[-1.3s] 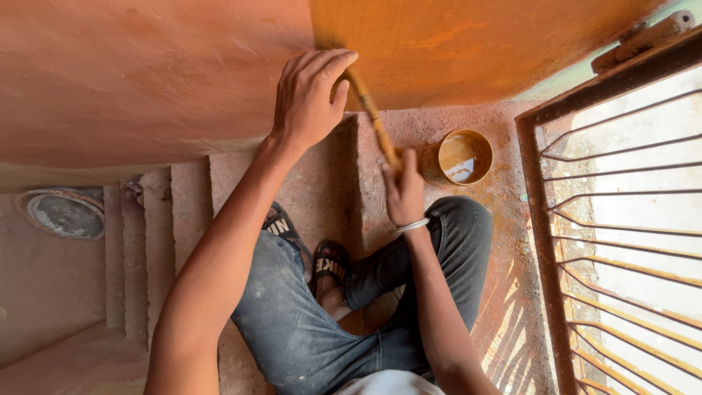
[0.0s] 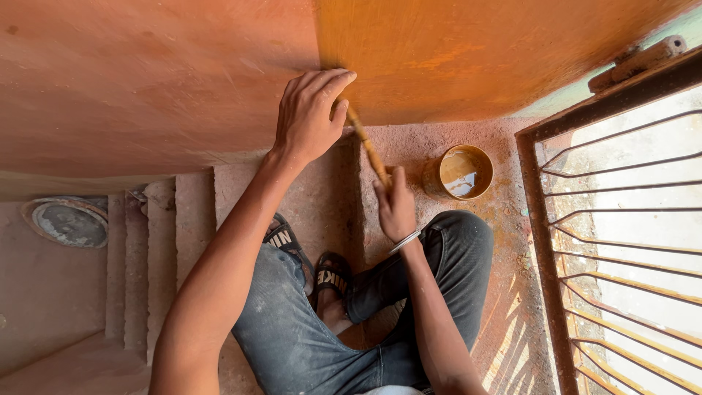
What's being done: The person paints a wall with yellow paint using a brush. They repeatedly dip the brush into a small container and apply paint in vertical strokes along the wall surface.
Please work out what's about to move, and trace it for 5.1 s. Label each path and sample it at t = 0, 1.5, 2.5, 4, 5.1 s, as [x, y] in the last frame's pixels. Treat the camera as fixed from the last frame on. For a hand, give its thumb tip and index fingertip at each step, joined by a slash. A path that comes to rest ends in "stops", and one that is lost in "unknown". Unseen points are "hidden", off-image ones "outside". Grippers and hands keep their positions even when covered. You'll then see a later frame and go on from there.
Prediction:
long-handled paint brush: [367, 146] [445, 135] [369, 147] [480, 164] [440, 153]
small round paint can: [462, 173] [462, 173] [462, 173] [467, 169] [427, 156]
left hand: [341, 102]/[349, 72] [336, 104]/[342, 74] [338, 101]/[345, 72] [447, 167]/[434, 165] [409, 145]/[404, 148]
right hand: [380, 180]/[388, 175] [431, 170]/[436, 170] [383, 186]/[389, 179] [483, 166]/[501, 161] [439, 156]/[451, 148]

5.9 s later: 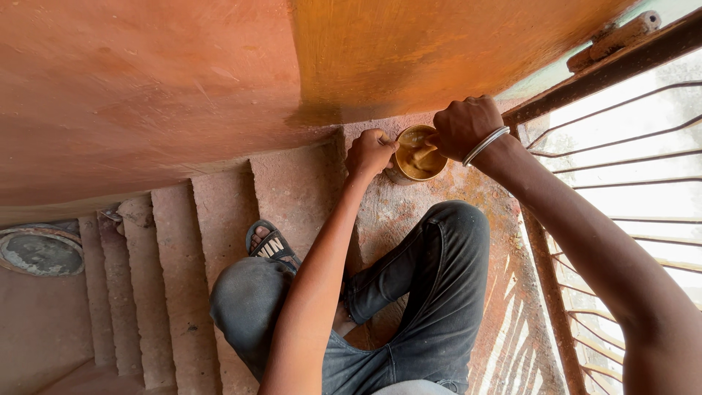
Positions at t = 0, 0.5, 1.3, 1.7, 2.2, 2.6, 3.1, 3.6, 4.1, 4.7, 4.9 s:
right hand: [429, 145]/[461, 140] [428, 148]/[460, 140] [425, 147]/[458, 136] [425, 144]/[453, 131] [425, 138]/[451, 129] [427, 137]/[443, 125] [426, 145]/[457, 137] [420, 142]/[457, 137] [421, 142]/[423, 128] [430, 142]/[424, 129] [420, 142]/[431, 128]

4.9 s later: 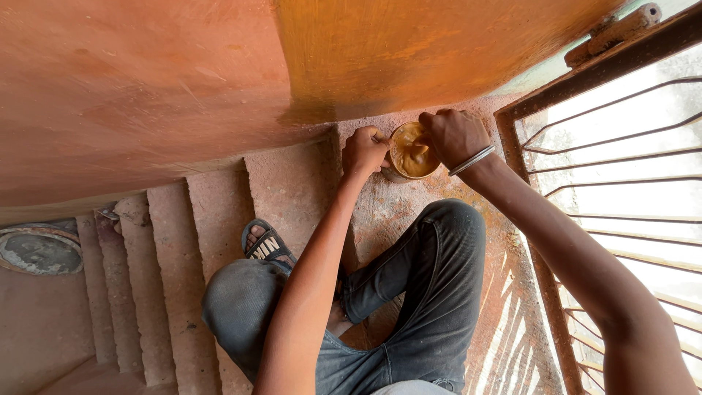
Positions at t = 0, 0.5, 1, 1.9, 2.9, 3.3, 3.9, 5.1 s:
right hand: [417, 140]/[428, 127] [407, 141]/[421, 132] [418, 139]/[414, 132] [411, 142]/[409, 135] [405, 145]/[425, 137] [417, 148]/[416, 135] [407, 136]/[427, 135] [427, 140]/[446, 153]

